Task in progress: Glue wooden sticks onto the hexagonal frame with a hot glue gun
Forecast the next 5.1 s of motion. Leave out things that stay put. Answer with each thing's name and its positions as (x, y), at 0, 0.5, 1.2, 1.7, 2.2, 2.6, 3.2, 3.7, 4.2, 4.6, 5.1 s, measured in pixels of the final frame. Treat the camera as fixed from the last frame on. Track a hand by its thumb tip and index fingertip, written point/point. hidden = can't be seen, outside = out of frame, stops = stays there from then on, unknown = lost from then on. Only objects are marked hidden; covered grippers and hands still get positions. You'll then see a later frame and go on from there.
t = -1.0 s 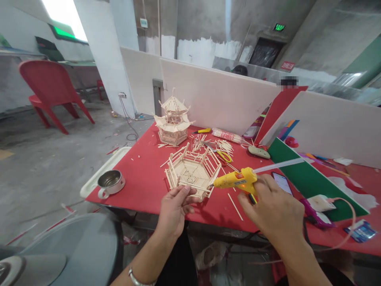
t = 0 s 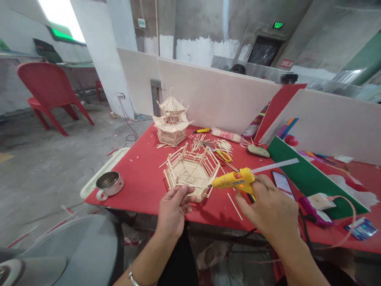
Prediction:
yellow hot glue gun: (239, 180) (245, 190) (241, 200) stops
left hand: (190, 186)/(186, 189) (190, 187)/(186, 188) (192, 184)/(187, 186) (192, 180)/(188, 184) (193, 181)/(189, 183) (194, 181)/(190, 184) (185, 182)/(181, 174) stops
right hand: (242, 189)/(249, 182) (242, 201)/(253, 199) (221, 208)/(219, 202) (206, 199)/(203, 194) (200, 186)/(199, 177) (199, 184)/(199, 184) stops

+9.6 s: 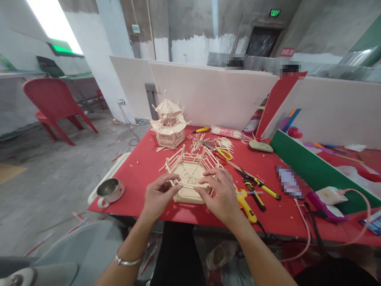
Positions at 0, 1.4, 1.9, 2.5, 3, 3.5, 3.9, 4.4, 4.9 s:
yellow hot glue gun: (242, 199) (242, 199) (242, 199) (242, 199) (242, 199) (242, 199) (242, 199) (238, 195) (251, 192)
left hand: (181, 186)/(178, 178) (209, 250)/(222, 242) unknown

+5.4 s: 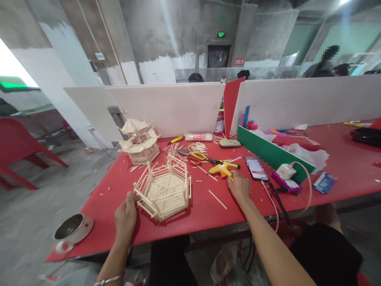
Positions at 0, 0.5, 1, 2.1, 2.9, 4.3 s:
yellow hot glue gun: (222, 169) (232, 186) stops
hexagonal wooden stick frame: (165, 190) (165, 190) (172, 192) (173, 191) (171, 189) (171, 187)
thin wooden stick: (218, 199) (218, 199) (218, 199) (218, 199) (218, 199) (181, 204)
left hand: (130, 194)/(137, 194) (131, 194)/(138, 195) (145, 219)/(149, 213) (143, 204)/(144, 185) (145, 222)/(143, 202) (162, 238)/(170, 232)
right hand: (229, 177)/(231, 174) (239, 195)/(243, 192) (203, 217)/(196, 197) (203, 218)/(195, 209) (205, 213)/(197, 207) (181, 197)/(184, 203)

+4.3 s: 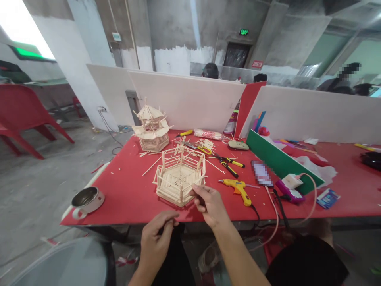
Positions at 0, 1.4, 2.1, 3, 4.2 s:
thin wooden stick: (194, 191) (198, 190) (221, 204) (218, 196) (215, 208)
black and yellow pliers: (227, 162) (227, 162) (227, 162) (252, 151) hidden
left hand: (171, 219)/(179, 216) (192, 203)/(190, 195) (223, 205)/(222, 203) (221, 196)/(217, 194) (218, 220)/(217, 212)
right hand: (194, 185)/(194, 192) (197, 191)/(197, 202) (238, 180)/(236, 177) (259, 150)/(241, 160) unknown

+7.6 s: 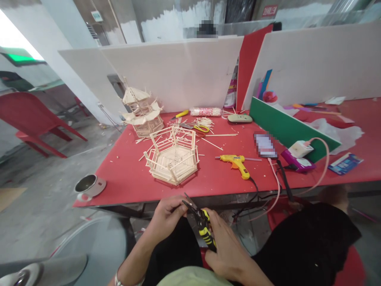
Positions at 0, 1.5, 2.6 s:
thin wooden stick: (186, 204) (190, 173) (179, 162)
left hand: (189, 206)/(194, 212) (176, 186)/(175, 181) (171, 171)/(170, 164)

